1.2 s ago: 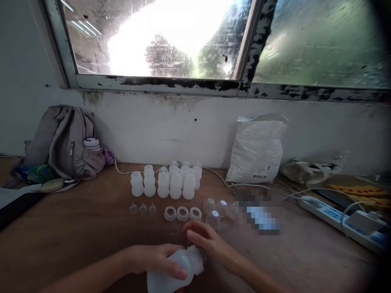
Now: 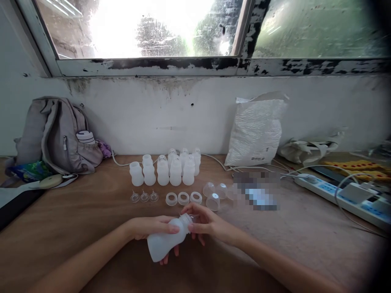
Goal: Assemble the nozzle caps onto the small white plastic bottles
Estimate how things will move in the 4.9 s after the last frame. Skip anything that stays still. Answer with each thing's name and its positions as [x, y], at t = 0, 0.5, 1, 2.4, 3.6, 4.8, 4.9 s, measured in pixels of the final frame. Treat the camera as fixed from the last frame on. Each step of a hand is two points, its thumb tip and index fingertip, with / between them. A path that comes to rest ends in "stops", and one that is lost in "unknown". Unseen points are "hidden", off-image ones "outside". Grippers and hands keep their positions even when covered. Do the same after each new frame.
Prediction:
white plastic bottle: [167, 240] [163, 234] [169, 217] [164, 221] [174, 227] [170, 234] [173, 233]
left hand: [180, 228]/[187, 230] [169, 229]/[182, 227] [178, 225]/[174, 205] [167, 222]/[165, 225] [182, 237]/[181, 214] [179, 238]/[175, 220] [183, 245]/[176, 213]
right hand: [188, 225]/[184, 215] [188, 225]/[184, 212] [187, 234]/[183, 207] [190, 235]/[182, 215] [187, 231]/[181, 213] [173, 242]/[169, 222] [179, 242]/[175, 222]

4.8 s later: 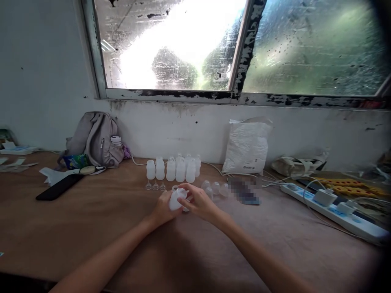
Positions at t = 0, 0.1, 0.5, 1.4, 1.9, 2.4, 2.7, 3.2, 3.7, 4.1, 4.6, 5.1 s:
white plastic bottle: [177, 200] [178, 199] [182, 135] [168, 161] stops
white screw collar ring: hidden hidden [186, 207] [177, 204] [177, 203] [182, 207] [182, 201] [182, 201] [182, 202] [181, 202] [182, 208] [182, 208]
clear silicone nipple: hidden hidden [186, 204] [178, 204] [178, 201] [183, 206] [181, 199] [180, 198] [179, 201] [178, 201] [179, 207] [180, 207]
left hand: [182, 207]/[180, 196] [184, 211]/[181, 191] [192, 215]/[191, 202] [180, 211]/[184, 204] [180, 210]/[184, 200] [183, 216]/[187, 206] [180, 204]/[183, 194] [182, 205]/[181, 192] [179, 199]/[178, 193] [179, 203]/[179, 197] [180, 203]/[181, 199] [181, 215]/[186, 204]
right hand: [179, 200]/[177, 190] [182, 198]/[181, 189] [191, 136]/[195, 132] [167, 159]/[169, 156] [166, 141]/[167, 143] [183, 206]/[184, 206] [186, 198]/[187, 199] [186, 203]/[186, 200] [186, 205]/[188, 201] [186, 206]/[187, 204] [187, 210]/[187, 208] [187, 212]/[185, 211]

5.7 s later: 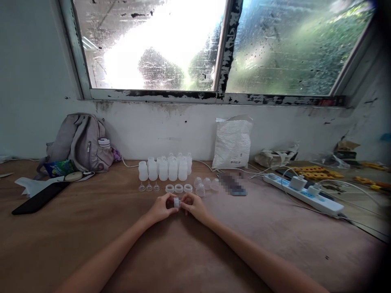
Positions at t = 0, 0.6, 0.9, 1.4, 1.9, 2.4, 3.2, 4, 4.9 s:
left hand: [178, 209]/[178, 198] [178, 207]/[178, 196] [179, 208]/[178, 197] [178, 211]/[179, 199] [178, 209]/[179, 198] [179, 211]/[178, 199] [181, 203]/[181, 193] [180, 211]/[179, 197] [171, 205]/[172, 195]
right hand: [179, 202]/[183, 200] [178, 200]/[182, 201] [178, 201]/[183, 201] [178, 204]/[184, 203] [182, 202]/[182, 201] [180, 204]/[182, 202] [183, 198]/[184, 197] [181, 202]/[180, 204] [176, 203]/[176, 195]

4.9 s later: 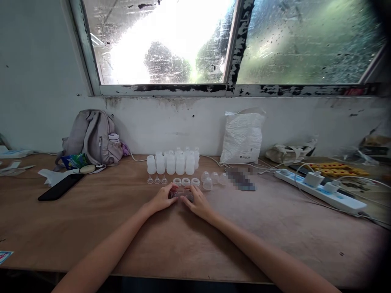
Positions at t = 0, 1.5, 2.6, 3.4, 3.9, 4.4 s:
white screw collar ring: [188, 195] [187, 193] [177, 189] stops
clear silicone nipple: [174, 194] [149, 182] [149, 182] [152, 185] stops
white plastic bottle: [170, 164] [170, 164] [170, 164] [172, 165] [178, 163] [191, 188]
white screw collar ring: [170, 156] [170, 156] [170, 156] [171, 156] [174, 151] [187, 172]
clear silicone nipple: hidden hidden hidden hidden [172, 146] [185, 167]
clear dome cap: [170, 152] [170, 152] [170, 152] [171, 152] [172, 146] [185, 166]
left hand: [178, 198]/[180, 189] [148, 186]/[152, 178] [152, 184]/[150, 179] [175, 154]/[170, 152] [178, 147]/[172, 147] [192, 161]/[192, 156]
right hand: [184, 196]/[184, 189] [186, 195]/[183, 190] [181, 192]/[177, 189] [183, 191]/[179, 186] [186, 179]/[186, 169] [190, 186]/[185, 189]

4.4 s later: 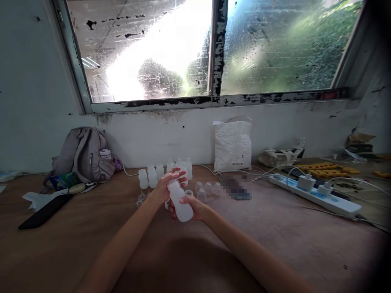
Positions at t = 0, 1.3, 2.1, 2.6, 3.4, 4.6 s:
white plastic bottle: [181, 203] [174, 197] [172, 208] [176, 200] hidden [178, 207]
white screw collar ring: [174, 187] [171, 188] [172, 193] hidden hidden [178, 195]
clear silicone nipple: [172, 181] hidden [172, 186] hidden hidden [178, 188]
clear dome cap: [172, 181] [169, 180] [171, 185] [172, 182] [161, 173] [210, 182]
left hand: [178, 175]/[179, 170] [175, 178]/[172, 177] [177, 182]/[177, 180] [178, 181]/[179, 178] [162, 165]/[164, 163] [180, 201]/[186, 180]
right hand: [178, 202]/[174, 206] [170, 205]/[173, 200] [165, 210]/[168, 207] [169, 206]/[173, 198] unknown

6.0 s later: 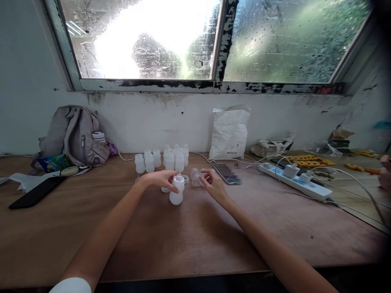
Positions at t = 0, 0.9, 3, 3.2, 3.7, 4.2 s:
white plastic bottle: [177, 192] [173, 200] [170, 206] [172, 206] [168, 192] [167, 193]
white screw collar ring: [178, 181] [173, 185] [173, 188] stops
clear silicone nipple: [179, 176] [173, 178] [174, 180] [177, 182] [179, 187] [179, 188]
left hand: [177, 192]/[177, 184] [182, 198]/[180, 191] [175, 202]/[179, 201] [181, 207]/[177, 202] [167, 198]/[167, 189] [164, 197]/[164, 189]

